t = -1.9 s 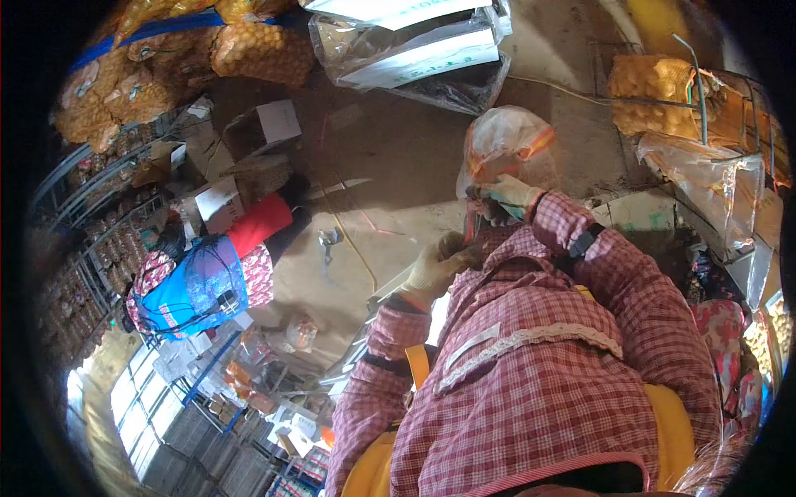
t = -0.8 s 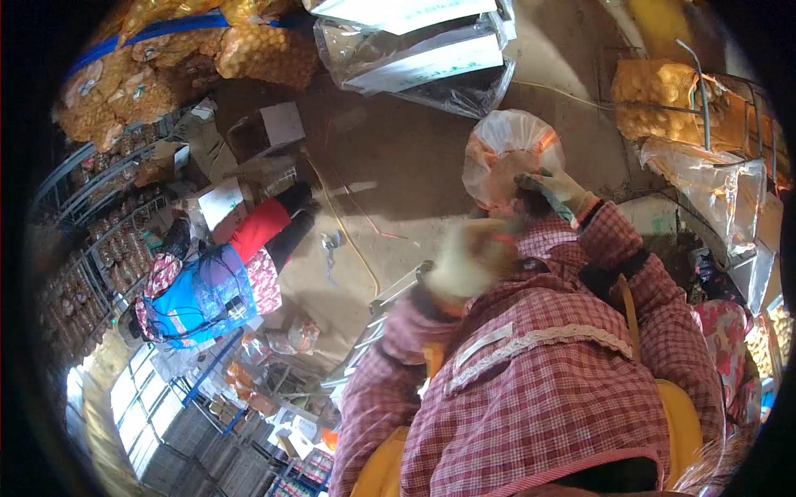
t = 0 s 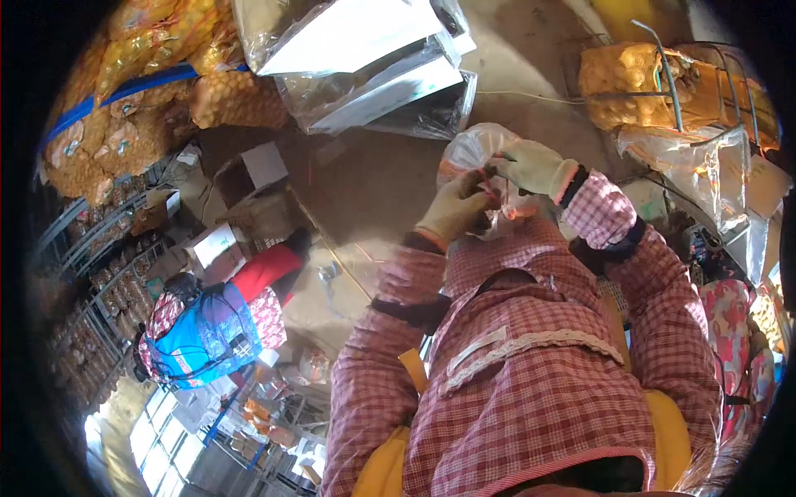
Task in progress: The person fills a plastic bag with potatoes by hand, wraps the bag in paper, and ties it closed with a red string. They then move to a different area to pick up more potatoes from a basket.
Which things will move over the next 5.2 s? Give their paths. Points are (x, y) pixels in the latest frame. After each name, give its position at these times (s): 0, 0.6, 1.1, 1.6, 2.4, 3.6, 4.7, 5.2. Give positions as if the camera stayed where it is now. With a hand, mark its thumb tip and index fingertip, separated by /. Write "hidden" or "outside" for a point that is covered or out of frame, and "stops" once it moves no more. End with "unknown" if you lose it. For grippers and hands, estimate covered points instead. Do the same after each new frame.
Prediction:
clear plastic bag of potatoes with red drawstring: (488, 168) (501, 184) (516, 203) (467, 160) (466, 142) (475, 138) (484, 140) (482, 144)
left hand: (490, 190)/(495, 180) (448, 178)/(464, 186) (509, 280)/(507, 267) (478, 126)/(483, 120) (448, 149)/(448, 140) (456, 149)/(453, 144) (468, 160)/(457, 139) (468, 153)/(477, 152)
right hand: (493, 164)/(499, 164) (493, 198)/(483, 188) (493, 217)/(484, 219) (446, 175)/(445, 174) (455, 153)/(450, 157) (462, 140)/(463, 155) (490, 152)/(476, 144) (478, 160)/(469, 141)

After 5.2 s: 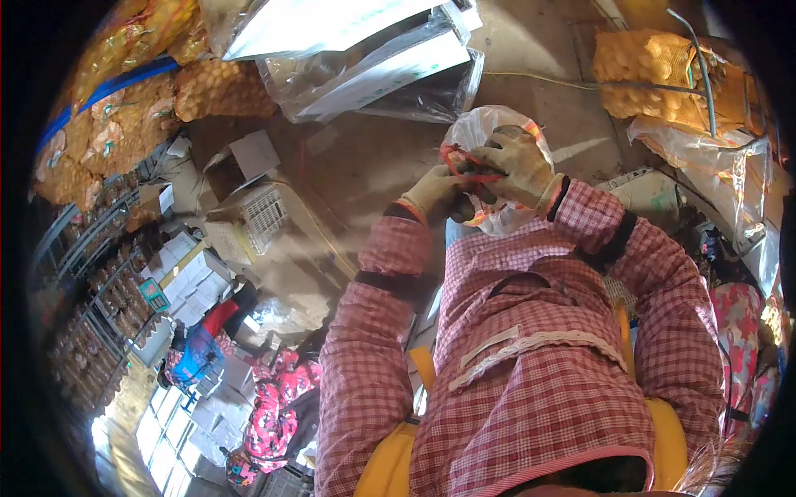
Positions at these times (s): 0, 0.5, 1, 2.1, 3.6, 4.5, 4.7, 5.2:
clear plastic bag of potatoes with red drawstring: (496, 165) (491, 172) (492, 166) (480, 161) (488, 175) stops
left hand: (478, 178)/(489, 175) (448, 200)/(452, 192) (459, 176)/(472, 174) (474, 181)/(476, 181) (431, 253)/(438, 238) (484, 178)/(487, 157) (485, 175)/(492, 158) (496, 181)/(496, 167)
right hand: (489, 186)/(479, 159) (529, 184)/(522, 165) (520, 165)/(502, 167) (474, 203)/(472, 197) (502, 183)/(497, 182) (502, 172)/(497, 157) (495, 164)/(496, 144) (509, 188)/(503, 161)

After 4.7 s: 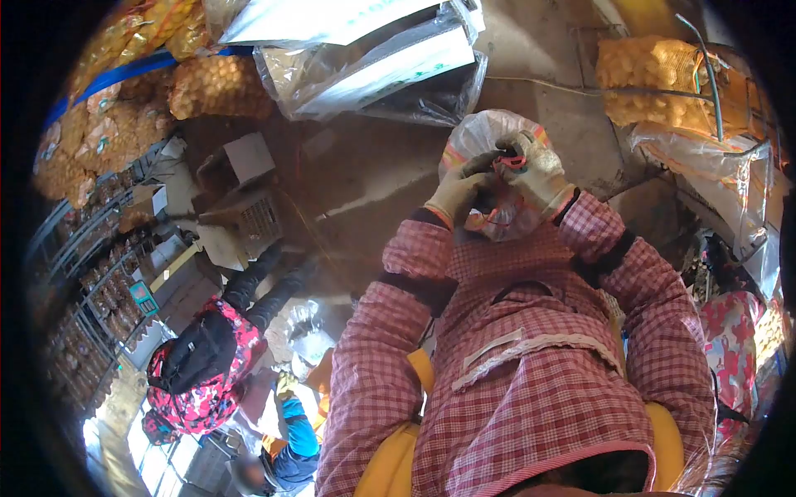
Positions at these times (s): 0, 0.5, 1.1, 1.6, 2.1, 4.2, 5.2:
clear plastic bag of potatoes with red drawstring: (499, 169) (496, 167) (502, 168) (509, 169) (503, 172) (441, 264) (492, 205)
left hand: (492, 174)/(499, 157) (504, 181)/(503, 166) (502, 178)/(502, 168) (485, 151)/(478, 142) (476, 156)/(474, 139) (455, 332)/(452, 319) (508, 241)/(492, 212)
right hand: (502, 163)/(503, 141) (518, 188)/(511, 159) (523, 186)/(531, 181) (531, 216)/(537, 213) (534, 200)/(532, 181) (460, 253)/(430, 225) (522, 241)/(512, 216)

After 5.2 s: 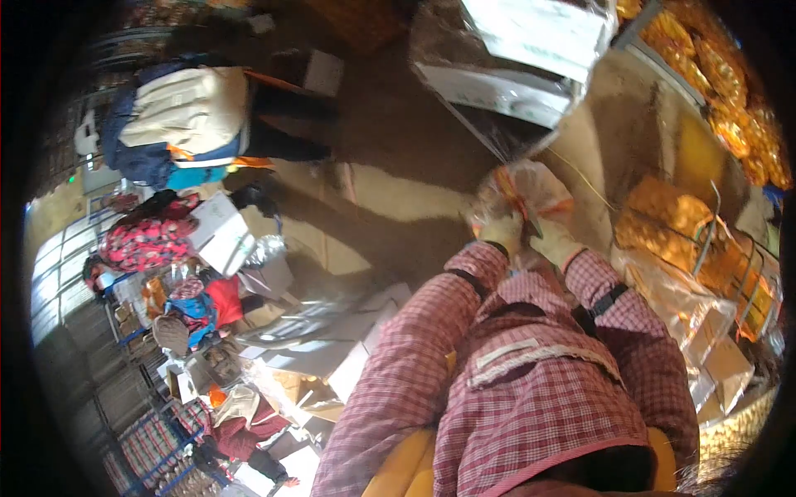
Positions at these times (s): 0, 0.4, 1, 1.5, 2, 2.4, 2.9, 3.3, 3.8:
clear plastic bag of potatoes with red drawstring: (522, 205) (523, 201) (527, 202) (530, 199) (522, 199) (518, 185) (529, 195) (535, 197) (525, 209)
left hand: (517, 238)/(516, 212) (517, 235)/(511, 225) (515, 238)/(507, 228) (518, 247)/(517, 232) (520, 241)/(519, 228) (497, 230)/(503, 199) (514, 241)/(505, 235) (516, 249)/(507, 246) (504, 263)/(505, 257)
right hand: (530, 239)/(531, 221) (532, 230)/(533, 217) (533, 233)/(532, 227) (533, 211)/(525, 215) (529, 194)/(520, 201) (532, 198)/(521, 200) (519, 202)/(514, 212) (515, 208)/(514, 208) (503, 242)/(496, 243)

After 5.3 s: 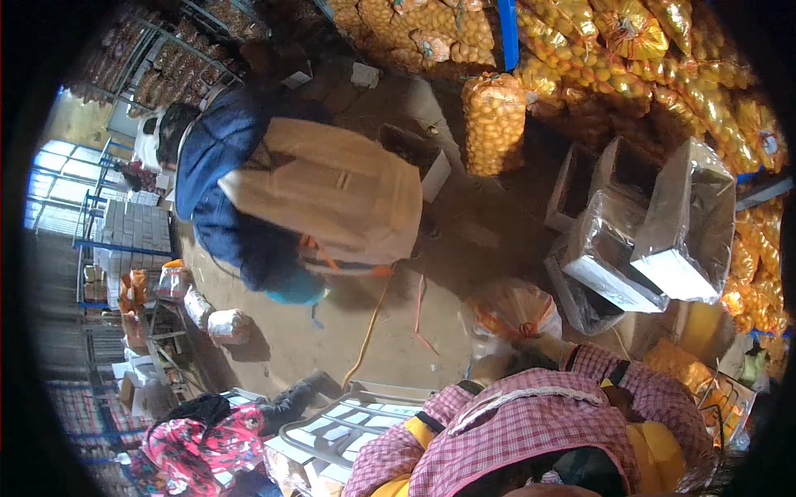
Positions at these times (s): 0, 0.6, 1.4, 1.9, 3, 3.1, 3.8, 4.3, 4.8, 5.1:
clear plastic bag of potatoes with red drawstring: (511, 317) (512, 195) (504, 141) (525, 147) (525, 147) (525, 147) hidden hidden hidden hidden
left hand: (516, 366)/(511, 360) (525, 201)/(511, 196) (505, 199)/(501, 201) (523, 182)/(520, 171) (587, 303)/(583, 304) (626, 347)/(620, 341) (689, 335)/(686, 332) (695, 306)/(695, 302) (729, 305)/(728, 302) (748, 311)/(745, 304)
right hand: (517, 341)/(512, 344) (523, 170)/(513, 176) (534, 116)/(536, 119) (606, 272)/(596, 276) (591, 450)/(584, 446) (601, 459)/(593, 455) (657, 457)/(652, 451) (717, 420)/(714, 415) (725, 422)/(725, 417) (739, 407)/(739, 400)

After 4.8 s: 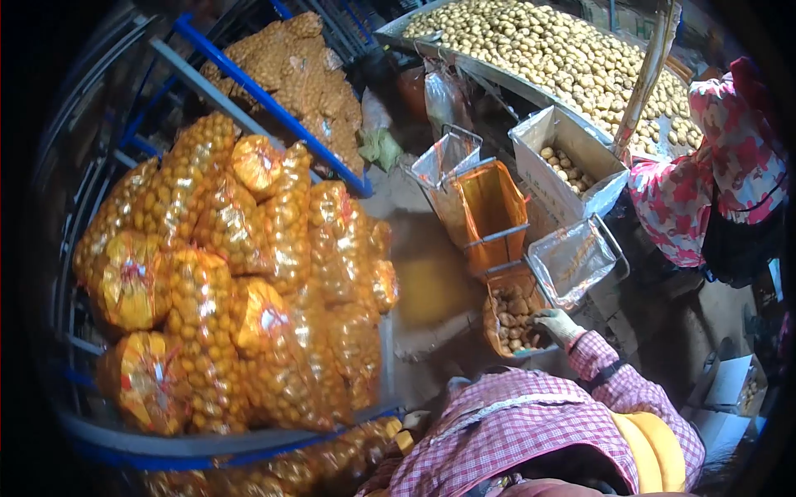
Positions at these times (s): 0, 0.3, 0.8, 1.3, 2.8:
left hand: (432, 421)/(429, 418) (396, 347)/(391, 347) (373, 308)/(377, 310) (364, 259)/(368, 262) (393, 136)/(393, 139)
right hand: (535, 319)/(529, 321) (497, 301)/(491, 308) (393, 275)/(393, 281) (401, 215)/(400, 221) (428, 139)/(428, 143)

